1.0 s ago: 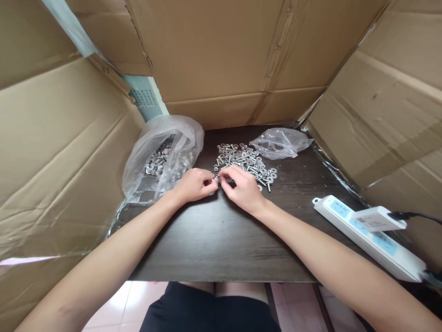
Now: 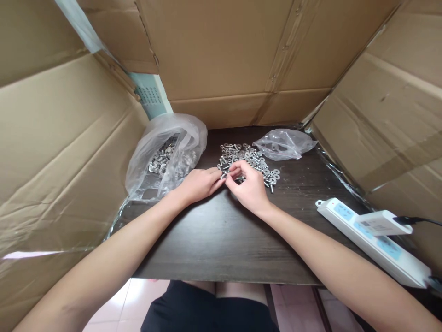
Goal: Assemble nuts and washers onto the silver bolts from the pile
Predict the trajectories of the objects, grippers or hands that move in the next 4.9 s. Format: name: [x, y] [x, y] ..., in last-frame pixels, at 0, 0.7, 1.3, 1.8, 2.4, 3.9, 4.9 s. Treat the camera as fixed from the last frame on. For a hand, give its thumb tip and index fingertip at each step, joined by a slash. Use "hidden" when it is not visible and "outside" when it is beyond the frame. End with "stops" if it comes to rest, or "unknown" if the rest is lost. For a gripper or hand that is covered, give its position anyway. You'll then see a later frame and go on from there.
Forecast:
silver bolt: [222, 177] [217, 168] [219, 171] [221, 173] stops
left hand: [224, 180]/[216, 183] [219, 169]/[214, 177] [221, 174]/[215, 180] stops
right hand: [228, 176]/[229, 174] [223, 177]/[222, 171] [226, 177]/[223, 178] [228, 173]/[223, 172] [228, 173]/[220, 172] [227, 178]/[225, 176] [224, 181]/[223, 185]

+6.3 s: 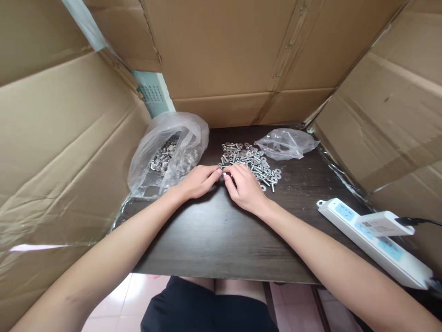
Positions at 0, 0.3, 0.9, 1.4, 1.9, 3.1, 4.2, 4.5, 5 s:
left hand: [222, 171]/[214, 183] [219, 174]/[212, 182] [220, 176]/[217, 182] [220, 176]/[216, 183] [220, 181]/[214, 187] stops

